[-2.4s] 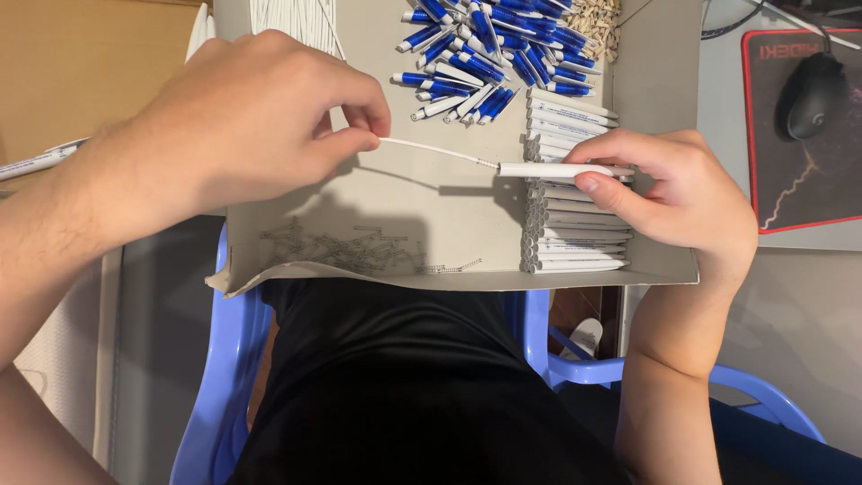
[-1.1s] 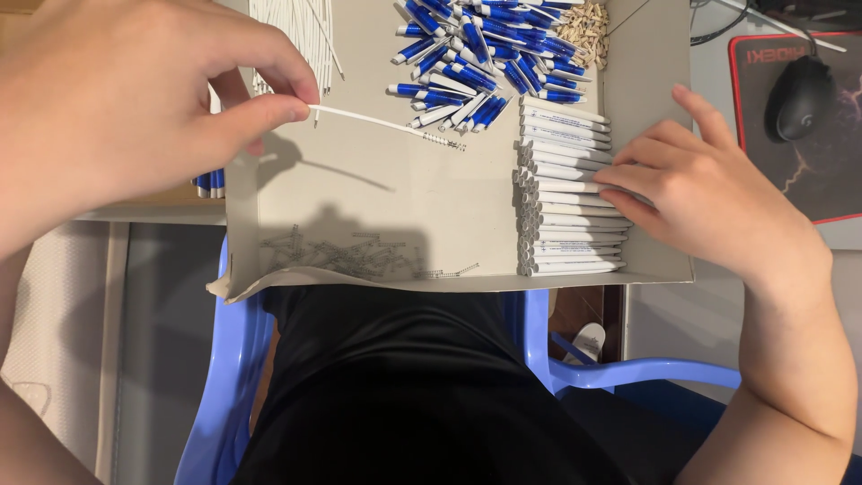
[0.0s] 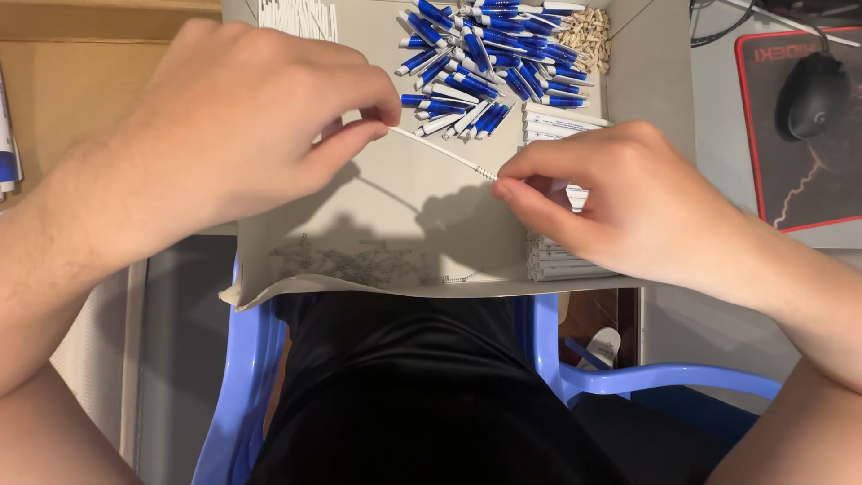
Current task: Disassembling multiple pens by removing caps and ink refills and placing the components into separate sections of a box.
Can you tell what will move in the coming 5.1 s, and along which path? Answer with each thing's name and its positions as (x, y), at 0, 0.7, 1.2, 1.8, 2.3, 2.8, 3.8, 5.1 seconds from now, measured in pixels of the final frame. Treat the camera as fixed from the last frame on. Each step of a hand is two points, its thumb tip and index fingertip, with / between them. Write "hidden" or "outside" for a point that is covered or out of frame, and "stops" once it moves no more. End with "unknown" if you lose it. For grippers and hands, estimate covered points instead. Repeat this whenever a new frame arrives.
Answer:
thin white ink refill: (442, 150) (362, 110) (346, 80) (328, 46) stops
small metal spring: (488, 174) (444, 207) hidden hidden hidden hidden hidden hidden
white printed pen barrel: hidden hidden hidden hidden hidden hidden (502, 193) (489, 180)
left hand: (366, 115)/(372, 126) (319, 68)/(290, 86) unknown
right hand: (505, 191)/(504, 201) (463, 208)/(481, 234) (382, 232)/(396, 236) (370, 253)/(386, 243) (481, 229)/(477, 223) (498, 230)/(506, 224) (495, 208)/(486, 195) (511, 184)/(503, 184)

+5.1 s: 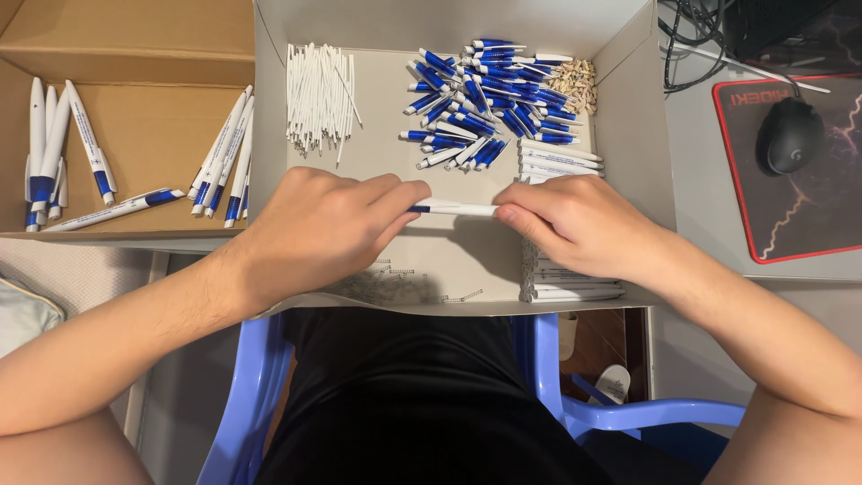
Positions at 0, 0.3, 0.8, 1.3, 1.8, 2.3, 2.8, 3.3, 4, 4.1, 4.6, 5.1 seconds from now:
white printed pen barrel: (485, 210) (486, 213) (486, 213) (485, 217) (487, 222) (489, 221) (485, 224) stops
blue pen cap with white clip: (415, 207) (417, 217) (423, 212) (426, 220) (427, 225) (419, 226) stops
left hand: (408, 206)/(412, 195) (419, 226)/(409, 211) (415, 215)/(399, 217) (423, 225)/(403, 222) (422, 231)/(406, 239) (430, 244)/(436, 226) (418, 234)/(428, 222) stops
right hand: (505, 214)/(499, 215) (500, 220)/(494, 218) (498, 223)/(492, 207) (501, 225)/(506, 226) (498, 226)/(511, 226) (496, 222)/(499, 225) (498, 226)/(503, 221) (498, 220)/(497, 219) (495, 226)/(494, 225) (497, 231)/(494, 220) (494, 225)/(492, 224) (496, 227)/(481, 212)

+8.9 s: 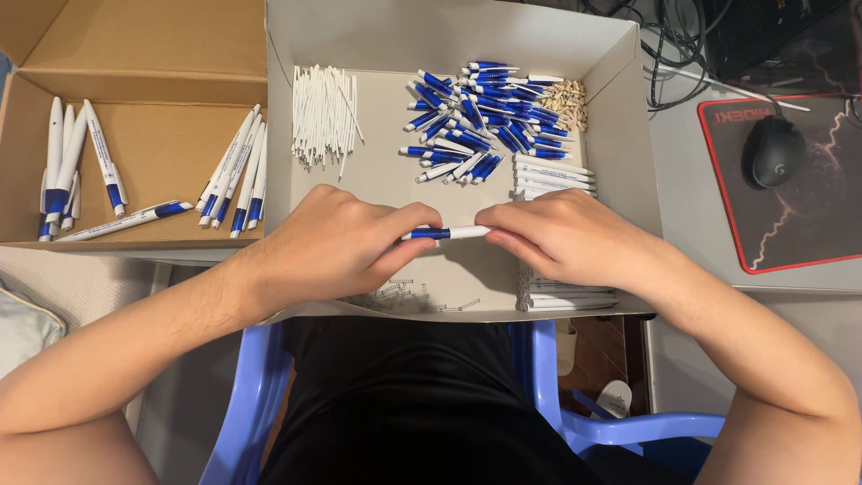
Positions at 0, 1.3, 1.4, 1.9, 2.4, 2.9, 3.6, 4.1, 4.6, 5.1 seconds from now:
blue pen cap with white clip: (427, 234) (421, 216) (424, 218) (438, 154) (447, 60) (437, 90) hidden hidden hidden hidden
thin white ink refill: hidden (467, 211) (467, 212) (471, 216) (469, 221) (467, 219) (466, 227) (466, 230) (464, 234) (464, 237)
left hand: (422, 240)/(431, 229) (406, 222)/(424, 201) (414, 227)/(441, 201) (435, 161)/(446, 150) (448, 68)/(440, 54) (429, 96)/(443, 84) (441, 73)/(420, 69) (407, 86)/(405, 82) (378, 161)/(379, 172) (378, 161)/(378, 170)
right hand: (490, 228)/(485, 234) (506, 230)/(512, 232) (506, 232)/(512, 234) (508, 235)/(510, 236) (507, 237)/(508, 238) (506, 239)/(508, 238) (505, 245)/(506, 244) (506, 248)/(503, 246) (503, 252)/(508, 249) (505, 253)/(510, 250)

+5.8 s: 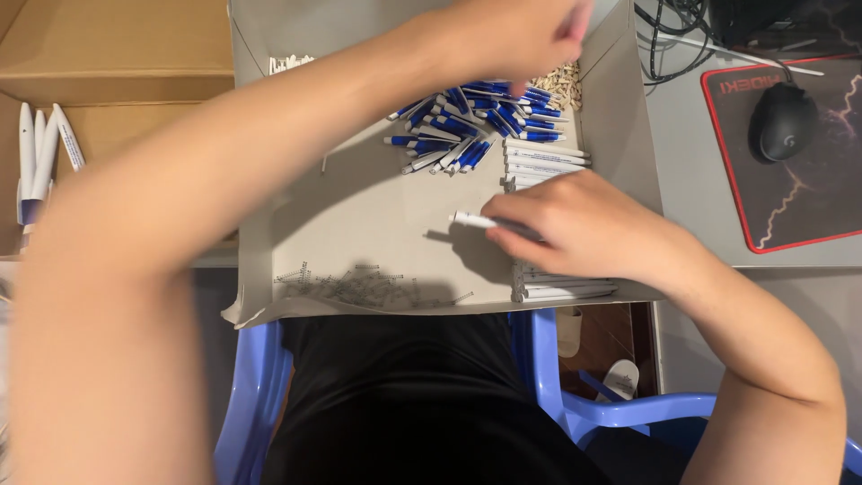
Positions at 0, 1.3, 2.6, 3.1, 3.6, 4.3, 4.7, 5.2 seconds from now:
white printed pen barrel: (488, 224) (524, 209) (524, 216) (522, 216) (515, 214) (556, 203) stops
thin white ink refill: (451, 217) (404, 207) (350, 110) hidden hidden hidden hidden hidden
left hand: (569, 42)/(566, 54) (369, 210)/(369, 222) (279, 74)/(292, 93) (287, 75)/(298, 100) (454, 221)/(463, 214) (300, 228)/(322, 240) (291, 249)/(308, 257) (259, 158)/(262, 154)
right hand: (494, 231)/(494, 226) (517, 220)/(517, 206) (515, 226)/(513, 215) (515, 227)/(511, 215) (506, 224)/(499, 211) (562, 215)/(544, 191) (566, 210)/(559, 199) (557, 221)/(554, 204)

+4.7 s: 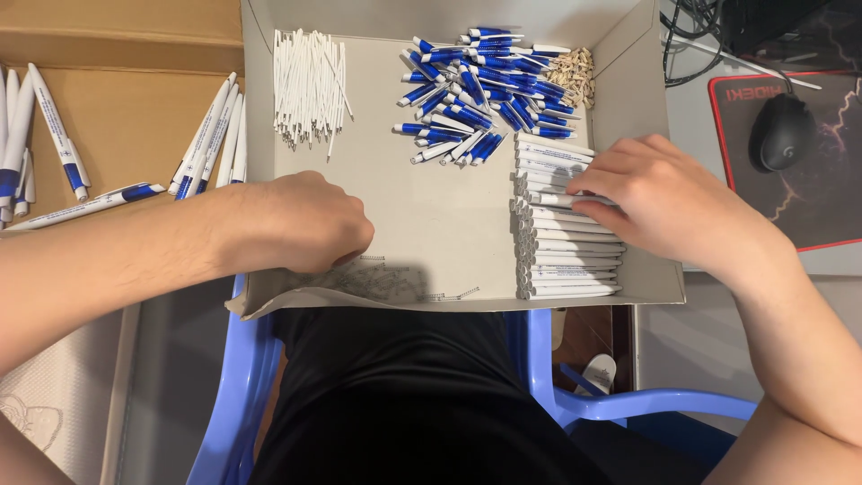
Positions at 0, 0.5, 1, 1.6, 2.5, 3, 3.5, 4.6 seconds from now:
white pen with blue cap: hidden hidden (201, 145) (186, 36) (454, 171) (456, 176) (459, 190) (461, 211)
left hand: (294, 236)/(312, 245) (268, 137)/(269, 133) (209, 165)/(175, 172) (153, 88)/(146, 79) (422, 185)/(416, 175) (426, 192)/(390, 176) (426, 205)/(370, 199) (389, 216)/(386, 220)
right hand: (579, 208)/(571, 197) (569, 219)/(566, 202) (568, 199)/(564, 203) (567, 189)/(563, 189) (469, 179)/(477, 179) (475, 181)/(503, 188) (480, 192)/(515, 205) (533, 219)/(526, 208)

